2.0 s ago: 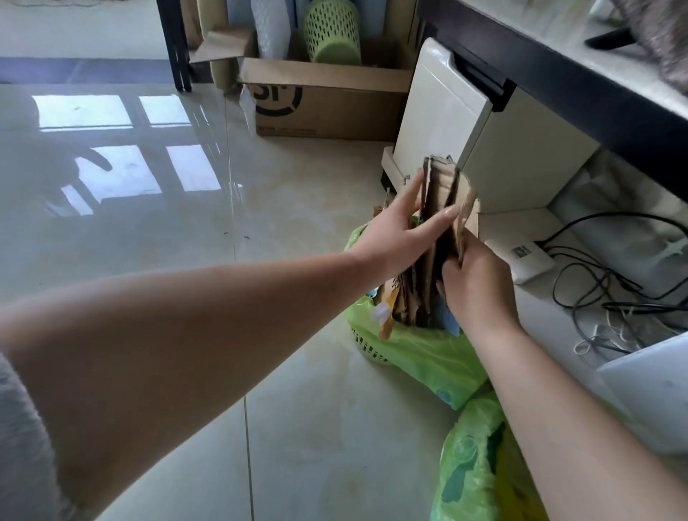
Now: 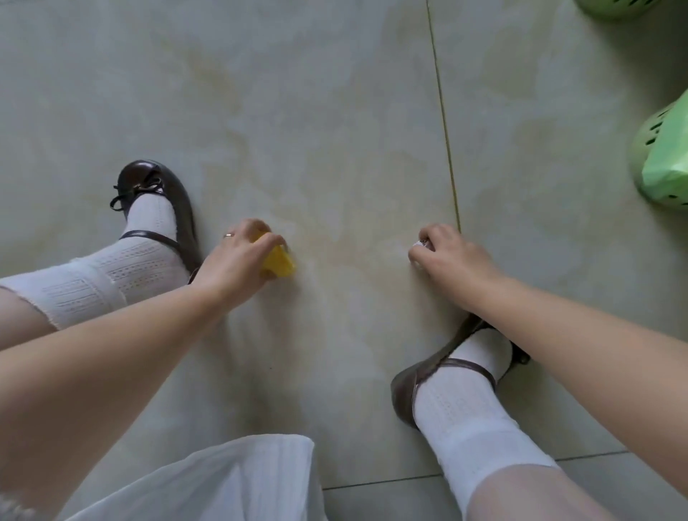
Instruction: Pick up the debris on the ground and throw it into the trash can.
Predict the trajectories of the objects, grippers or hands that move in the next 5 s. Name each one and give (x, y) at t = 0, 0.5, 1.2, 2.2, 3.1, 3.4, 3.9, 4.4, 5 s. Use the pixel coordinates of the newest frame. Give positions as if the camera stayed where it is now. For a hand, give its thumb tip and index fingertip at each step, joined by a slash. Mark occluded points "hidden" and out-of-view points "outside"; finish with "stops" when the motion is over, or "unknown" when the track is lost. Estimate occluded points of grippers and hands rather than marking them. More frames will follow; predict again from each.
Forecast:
yellow foam fruit net: (277, 261) (384, 173) outside hidden hidden hidden hidden hidden outside
small white crumpled wrapper: (421, 248) (545, 172) outside hidden hidden hidden hidden hidden hidden
left hand: (272, 275)/(282, 240) (404, 181)/(395, 150) outside unknown
right hand: (409, 261)/(411, 246) (542, 172)/(523, 165) outside unknown

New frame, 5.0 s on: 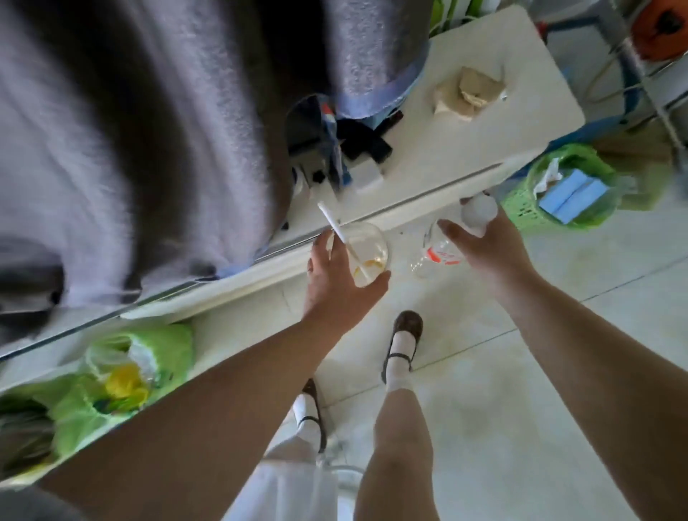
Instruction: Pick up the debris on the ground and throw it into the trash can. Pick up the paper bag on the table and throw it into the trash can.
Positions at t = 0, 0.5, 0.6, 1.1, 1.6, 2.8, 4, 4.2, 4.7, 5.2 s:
clear plastic cup with straw: (360, 255) (79, 468) (61, 479) (52, 421) (117, 399) (123, 402) stops
clear plastic bottle with red label: (451, 238) (202, 390) (173, 405) (83, 385) (126, 376) hidden hidden hidden hidden hidden
flattened brown paper cup, narrower: (451, 100) (451, 100) (451, 100) (451, 100) (451, 100) (451, 100) (451, 100) (451, 100) (459, 116) (456, 126)
flattened brown paper cup, wider: (480, 87) (480, 87) (480, 87) (480, 87) (480, 87) (480, 87) (480, 87) (480, 87) (475, 94) (503, 99)
left hand: (387, 274)/(343, 230) (104, 473)/(44, 467) (82, 487)/(17, 486) (63, 424)/(25, 422) (132, 406)/(91, 398) (313, 373)/(305, 337) (461, 114)/(444, 90) (447, 113)/(443, 74) (452, 126)/(449, 94) (464, 132)/(463, 129)
right hand: (437, 221)/(458, 202) (168, 396)/(198, 354) (146, 409)/(170, 371) (67, 385)/(75, 363) (118, 382)/(110, 369) (346, 356)/(358, 314) (502, 123)/(516, 113) (492, 98)/(502, 107) (475, 100)/(483, 108) (506, 112)/(515, 114)

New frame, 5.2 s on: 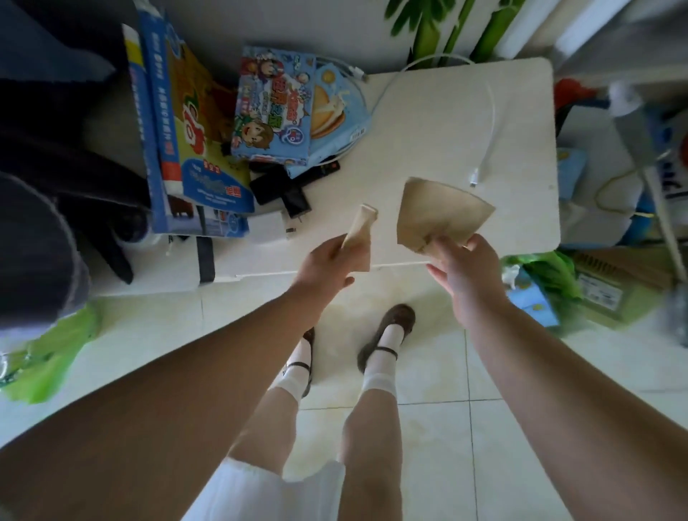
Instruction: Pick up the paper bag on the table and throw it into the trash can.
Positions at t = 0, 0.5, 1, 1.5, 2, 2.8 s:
flattened brown paper cup, narrower: (359, 236) (130, 401) outside outside outside outside
flattened brown paper cup, wider: (439, 216) (265, 355) outside outside outside outside
left hand: (367, 247)/(371, 241) (146, 420)/(156, 411) outside outside outside outside
right hand: (435, 235)/(444, 242) (258, 389)/(277, 372) outside outside outside outside

